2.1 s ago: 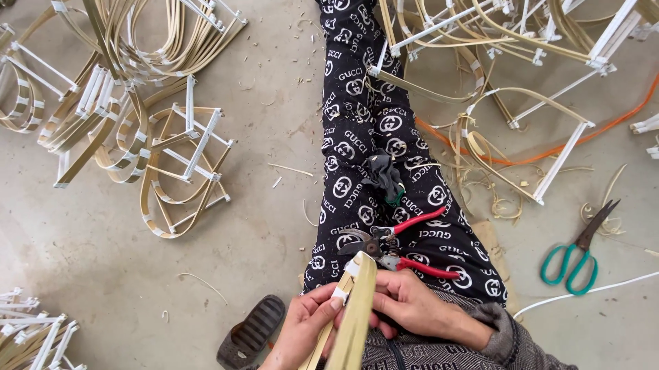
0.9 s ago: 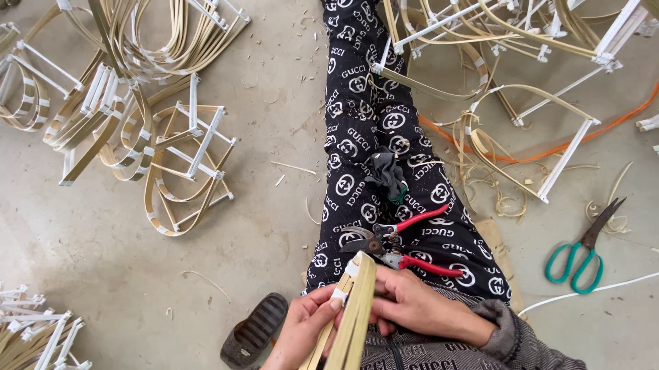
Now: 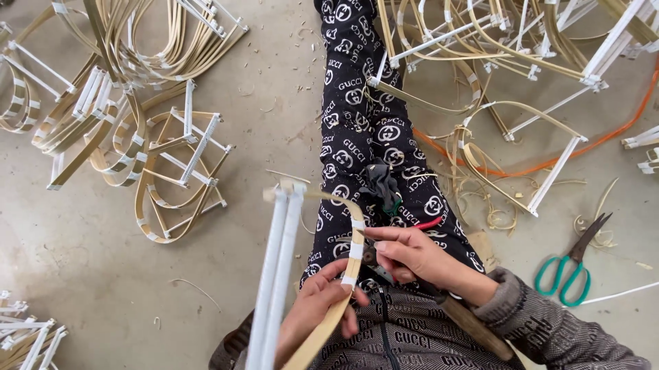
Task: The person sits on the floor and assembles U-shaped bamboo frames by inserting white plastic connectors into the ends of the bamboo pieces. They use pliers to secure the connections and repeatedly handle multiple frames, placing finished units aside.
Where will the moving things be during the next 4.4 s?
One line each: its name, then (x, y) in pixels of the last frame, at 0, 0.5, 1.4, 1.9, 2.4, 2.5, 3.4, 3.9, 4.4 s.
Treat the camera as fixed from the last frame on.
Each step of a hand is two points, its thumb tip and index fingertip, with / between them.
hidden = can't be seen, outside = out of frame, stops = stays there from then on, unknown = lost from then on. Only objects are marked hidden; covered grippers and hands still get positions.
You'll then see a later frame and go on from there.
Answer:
U-shaped bamboo frame with white crossbar: (304, 272) (334, 269) (349, 306) (367, 313) (350, 329) (352, 327) (217, 202) (384, 149) hidden
U-shaped bamboo frame with white crossbar: (178, 147) (178, 147) (178, 147) (178, 147) (178, 147) (178, 147) (178, 147) (178, 147) (166, 173)
U-shaped bamboo frame with white crossbar: (179, 202) (179, 202) (179, 202) (179, 202) (179, 202) (179, 202) (179, 202) (179, 202) (159, 228)
wooden-handled knife: (443, 303) (432, 315) (405, 318) (391, 320) (384, 298) (383, 293) (371, 252) hidden hidden
left hand: (346, 281)/(358, 261) (338, 275)/(348, 264) (331, 310)/(343, 298) (333, 301)/(343, 287) (324, 328)/(336, 311) (329, 319)/(340, 302) (309, 243)/(316, 229) (306, 217)/(295, 196) (196, 195)/(175, 181)
right hand: (384, 247)/(365, 223) (372, 265)/(361, 261) (356, 304)/(352, 313) (350, 303)/(342, 282) (353, 317)/(344, 300) (358, 316)/(350, 308) (370, 267)/(353, 225) (418, 192)/(412, 188) (428, 160)/(414, 142)

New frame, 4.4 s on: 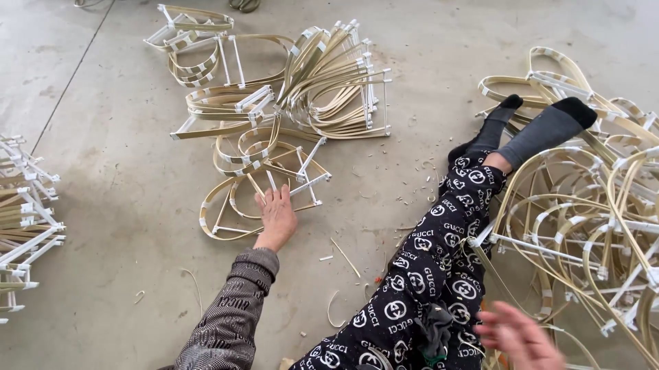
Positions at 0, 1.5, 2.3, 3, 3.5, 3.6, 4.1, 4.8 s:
U-shaped bamboo frame with white crossbar: hidden (437, 289) outside outside outside outside outside outside
U-shaped bamboo frame with white crossbar: (283, 175) (362, 237) stops
U-shaped bamboo frame with white crossbar: (242, 209) hidden (298, 271) stops
red-handled pruning shears: outside outside outside outside outside (460, 369) outside outside
left hand: (289, 206)/(286, 185) (414, 281)/(444, 246) (391, 334)/(405, 325) (401, 346)/(419, 338) outside/(401, 344) (405, 369)/(429, 340) (430, 369)/(446, 364) outside/(436, 368)
right hand: (511, 333)/(504, 307) (467, 317)/(448, 300) outside/(430, 351) outside/(468, 355) (434, 367)/(434, 342) (422, 368)/(419, 345) outside/(568, 369) outside

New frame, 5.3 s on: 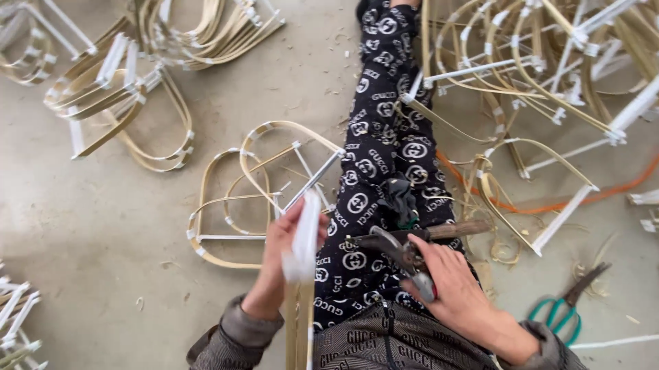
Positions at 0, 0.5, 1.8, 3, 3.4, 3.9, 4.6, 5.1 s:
U-shaped bamboo frame with white crossbar: (302, 277) (358, 236) (420, 223) (371, 256) (367, 231) (408, 261) (387, 261) (387, 265)
wooden-handled knife: (424, 233) (424, 233) hidden (460, 292) (447, 290) (431, 323) (415, 333) (415, 326)
red-handled pruning shears: (407, 262) (434, 261) stops
left hand: (311, 216)/(326, 205) (295, 193)/(299, 170) (360, 259)/(372, 229) (347, 260)/(355, 240) (352, 269)/(366, 258) (351, 267)/(365, 261) (348, 272)/(362, 270) (345, 274)/(359, 268)
right hand: (405, 292)/(410, 243) (411, 299)/(396, 262) (442, 226)/(431, 203) (412, 247)/(400, 212) (405, 241)/(395, 223) (383, 280)/(373, 251) (372, 291)/(357, 264) (375, 288)/(360, 261)

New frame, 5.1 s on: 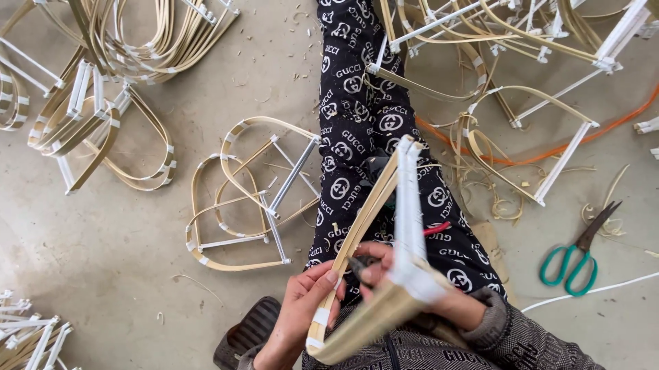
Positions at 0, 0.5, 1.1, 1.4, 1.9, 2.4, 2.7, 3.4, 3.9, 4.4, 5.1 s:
U-shaped bamboo frame with white crossbar: (376, 257) (365, 251) (361, 262) (367, 266) (372, 280) (367, 289) (369, 270) (370, 283) (398, 273) (407, 300) (437, 284)
wooden-handled knife: (414, 313) (434, 304) (444, 314) (436, 314) (424, 315) (441, 305) (405, 316) (435, 303) (413, 320) (416, 286) (398, 323)
left hand: (332, 273)/(349, 264) (329, 280)/(346, 271) (338, 273)/(353, 269) (338, 274)/(356, 271) (330, 292)/(343, 292) (322, 309)/(337, 307) (331, 287)/(343, 282) (329, 305)/(342, 299) (342, 277)/(360, 269) (328, 318)/(344, 309) (350, 298)/(369, 299)
right hand: (366, 283)/(352, 254) (377, 256)/(366, 244) (381, 267)/(369, 238) (364, 291)/(354, 273) (365, 276)/(357, 258) (384, 255)/(374, 246) (357, 281)/(347, 261) (385, 253)/(384, 254) (363, 285)/(355, 263) (392, 260)/(382, 249) (379, 294)/(369, 272)

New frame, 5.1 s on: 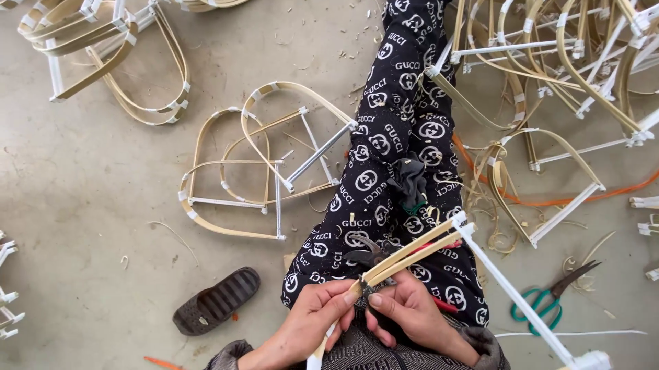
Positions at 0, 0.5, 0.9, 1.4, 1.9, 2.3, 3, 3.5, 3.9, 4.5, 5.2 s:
U-shaped bamboo frame with white crossbar: (443, 298) (422, 300) (464, 281) (450, 282) (480, 267) (466, 269) (466, 268) (460, 269) (457, 272) (442, 284) (408, 302)
wooden-handled knife: (391, 327) (421, 311) (401, 321) (400, 316) (433, 293) (425, 305) (410, 314) (405, 312) (399, 316) (422, 302) (422, 314)
left hand: (351, 293)/(368, 298) (332, 300)/(349, 298) (360, 271)/(372, 290) (359, 271)/(365, 298) (358, 272)/(374, 272) (357, 265)/(374, 261) (358, 265)/(368, 274) (356, 266)/(365, 276) (347, 275)/(357, 281) (337, 285)/(345, 288) (343, 296)/(358, 303)
right hand: (379, 295)/(370, 271) (403, 274)/(394, 248) (386, 294)/(379, 252) (392, 289)/(383, 263) (422, 263)/(413, 244) (410, 269)/(402, 241) (395, 283)/(383, 254) (390, 282)/(377, 252) (384, 288)/(373, 256) (407, 266)/(398, 237) (397, 285)/(391, 268)

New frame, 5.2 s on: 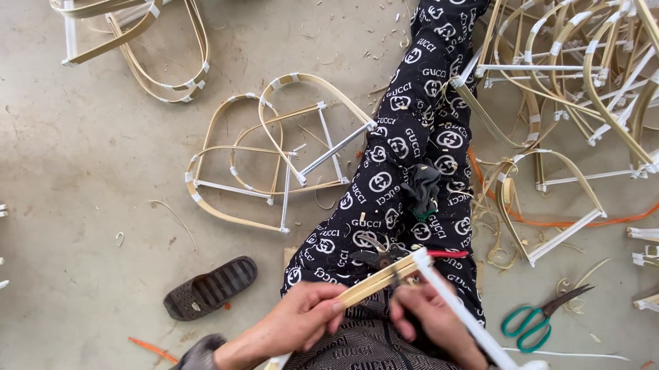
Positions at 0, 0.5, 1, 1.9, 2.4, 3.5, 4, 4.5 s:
U-shaped bamboo frame with white crossbar: (407, 313) (409, 312) (388, 317) (371, 325) (384, 297) (317, 227) (273, 203) (347, 164)
wooden-handled knife: (417, 327) (392, 330) (413, 321) (404, 332) (423, 294) (446, 252) (488, 246) (416, 280)
left hand: (342, 302)/(356, 311) (354, 293)/(365, 303) (321, 317)/(338, 314) (308, 331)/(325, 321) (330, 285)/(346, 283) (331, 232)/(347, 228) (316, 242)/(336, 246) (300, 207)/(293, 171)
right hand: (395, 296)/(389, 278) (376, 299)/(372, 288) (388, 301)/(382, 287) (387, 302)/(377, 285) (394, 281)/(403, 248) (409, 225)/(422, 153) (473, 201)/(461, 155) (397, 238)/(398, 188)

